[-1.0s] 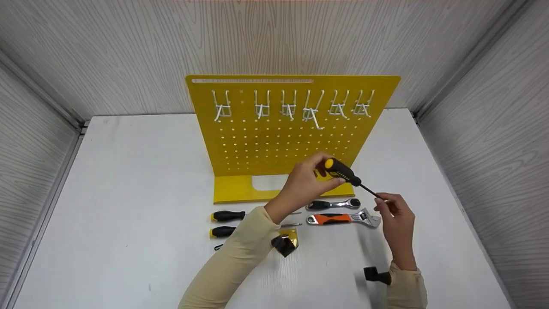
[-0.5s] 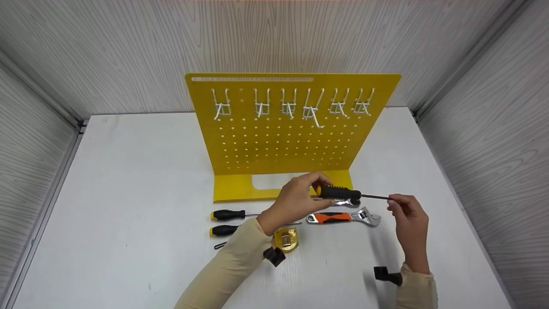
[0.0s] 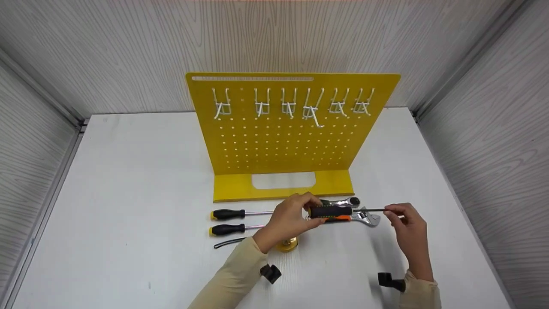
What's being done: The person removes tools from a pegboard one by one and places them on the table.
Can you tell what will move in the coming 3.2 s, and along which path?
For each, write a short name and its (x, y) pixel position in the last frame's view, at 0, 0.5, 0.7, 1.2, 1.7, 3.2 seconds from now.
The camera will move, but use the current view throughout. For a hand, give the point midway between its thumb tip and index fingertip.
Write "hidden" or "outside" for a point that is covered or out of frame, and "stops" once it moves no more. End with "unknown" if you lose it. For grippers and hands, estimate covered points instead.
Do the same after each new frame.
black and yellow screwdriver with dark shaft: (347, 210) (341, 224) (339, 227) (337, 232) stops
left hand: (320, 210) (313, 223) (310, 226) (308, 230) stops
right hand: (381, 205) (373, 217) (369, 221) (366, 225) stops

